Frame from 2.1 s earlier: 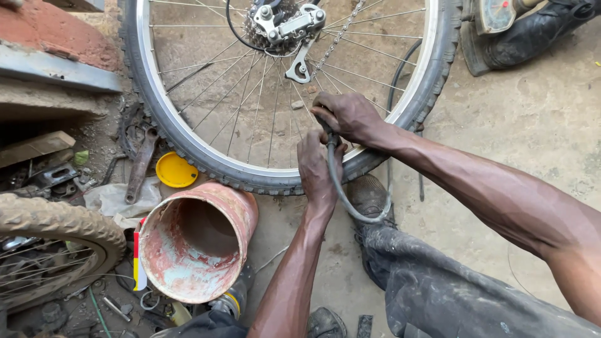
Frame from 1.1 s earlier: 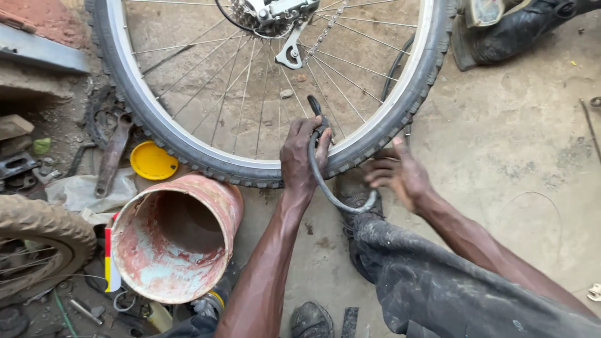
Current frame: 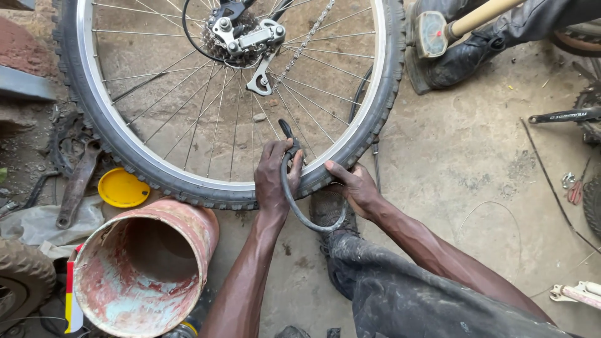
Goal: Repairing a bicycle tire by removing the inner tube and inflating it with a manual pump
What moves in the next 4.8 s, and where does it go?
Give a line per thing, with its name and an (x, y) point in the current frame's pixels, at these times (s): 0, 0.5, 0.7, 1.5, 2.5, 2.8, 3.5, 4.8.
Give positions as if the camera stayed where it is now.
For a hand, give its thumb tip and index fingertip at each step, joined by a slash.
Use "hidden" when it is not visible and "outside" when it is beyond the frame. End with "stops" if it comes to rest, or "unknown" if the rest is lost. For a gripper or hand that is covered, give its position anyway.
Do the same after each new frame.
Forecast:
right hand: (323, 164)/(327, 163) (377, 67)/(389, 86) (374, 69)/(378, 83) (377, 29)/(384, 48) (333, 149)/(344, 141) (335, 150)/(348, 144) (315, 169)/(322, 164) (401, 108)/(359, 104)

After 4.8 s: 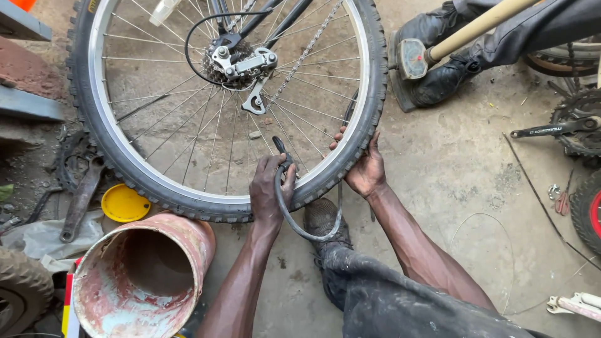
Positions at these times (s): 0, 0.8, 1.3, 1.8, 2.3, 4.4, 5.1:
grey pump hose with black nozzle: (280, 197) (280, 198) (280, 198) (281, 203) (279, 200) (279, 183) (283, 194)
left hand: (291, 167)/(287, 161) (291, 167)/(286, 161) (291, 168)/(285, 159) (287, 167)/(282, 162) (284, 167)/(277, 160) (285, 166)/(277, 156) (288, 161)/(279, 149)
right hand: (382, 131)/(343, 127) (361, 162)/(327, 153) (337, 168)/(334, 163) (322, 180)/(329, 169) (306, 172)/(315, 169) (316, 173)/(308, 176) (315, 169)/(310, 169)

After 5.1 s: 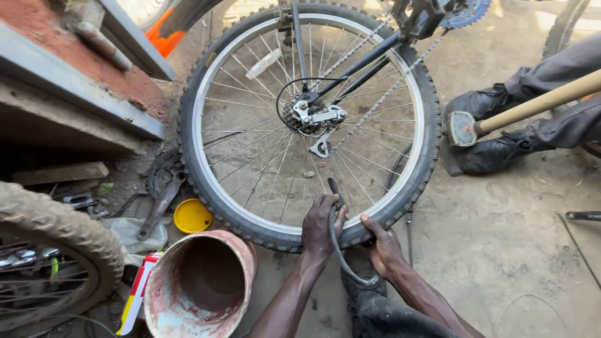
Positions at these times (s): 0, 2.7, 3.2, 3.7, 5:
grey pump hose with black nozzle: (333, 238) hidden hidden (343, 236) (346, 235)

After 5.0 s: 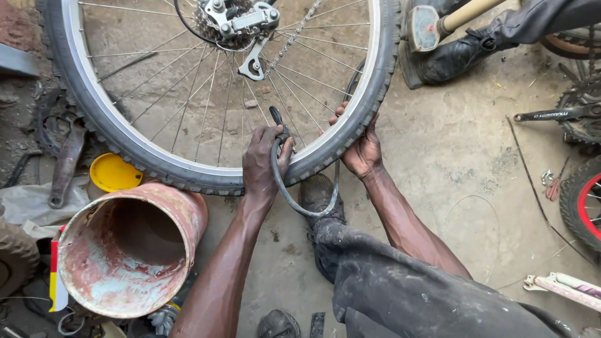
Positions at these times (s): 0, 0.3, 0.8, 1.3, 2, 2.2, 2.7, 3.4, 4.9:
grey pump hose with black nozzle: (276, 173) (276, 173) (278, 179) (277, 179) (274, 178) (274, 176) (274, 175) (276, 177) (274, 187)
left hand: (290, 140)/(283, 131) (290, 141)/(283, 133) (284, 144)/(278, 137) (283, 145)/(278, 138) (282, 143)/(276, 136) (281, 141)/(276, 133) (277, 140)/(270, 128) (276, 139)/(270, 129) (260, 146)/(253, 143)
right hand: (379, 112)/(345, 101) (381, 116)/(343, 108) (320, 160)/(321, 145) (317, 159)/(322, 145) (315, 155)/(321, 141) (316, 154)/(322, 142) (315, 150)/(317, 139) (314, 150)/(316, 134) (301, 157)/(298, 148)

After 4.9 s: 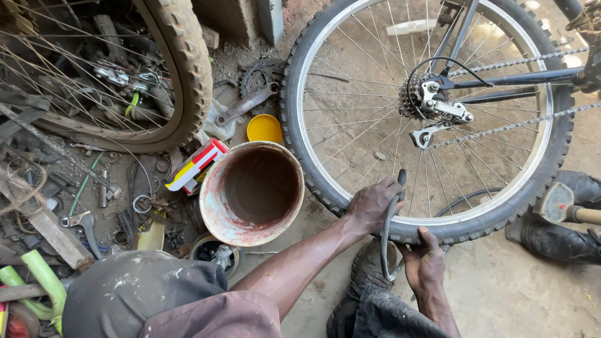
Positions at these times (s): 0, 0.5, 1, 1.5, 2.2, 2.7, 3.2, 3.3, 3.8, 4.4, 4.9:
grey pump hose with black nozzle: (385, 235) (386, 239) (387, 238) (388, 238) (394, 225) (399, 220) (397, 216) stops
left hand: (402, 200)/(398, 195) (400, 204)/(399, 196) (402, 203)/(402, 197) (405, 204)/(404, 197) (415, 202)/(417, 191) (423, 203)/(425, 190) (424, 205)/(424, 195) (424, 206)/(424, 197) (422, 206)/(422, 197) stops
right hand: (424, 232)/(419, 224) (425, 233)/(420, 225) (425, 231)/(421, 227) (426, 231)/(422, 227) (436, 229)/(429, 226) (441, 231)/(434, 228) (438, 226)/(438, 231) (437, 227)/(438, 231) (433, 227)/(436, 231) (434, 225)/(435, 231) (493, 229)/(479, 233)

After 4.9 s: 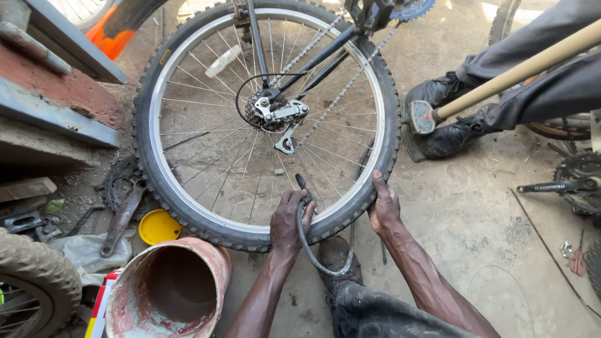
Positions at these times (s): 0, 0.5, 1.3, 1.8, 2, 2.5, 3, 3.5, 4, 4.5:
grey pump hose with black nozzle: (300, 230) (299, 230) (300, 229) (299, 229) (299, 229) (299, 229) (300, 229) (302, 224) (260, 240) (297, 298)
left hand: (312, 205)/(308, 197) (312, 204)/(307, 198) (311, 202)/(307, 196) (311, 203)/(307, 197) (311, 203)/(307, 196) (311, 203)/(307, 196) (311, 203)/(306, 194) (316, 195)/(311, 187) (270, 202)/(266, 198) (306, 260)/(298, 265)
right hand: (377, 172)/(374, 179) (376, 170)/(374, 178) (385, 157)/(380, 166) (386, 160)/(378, 167) (386, 160)/(379, 166) (387, 161)/(380, 166) (387, 160)/(379, 166) (394, 151)/(413, 147) (317, 211)/(315, 207) (303, 223)/(307, 222)

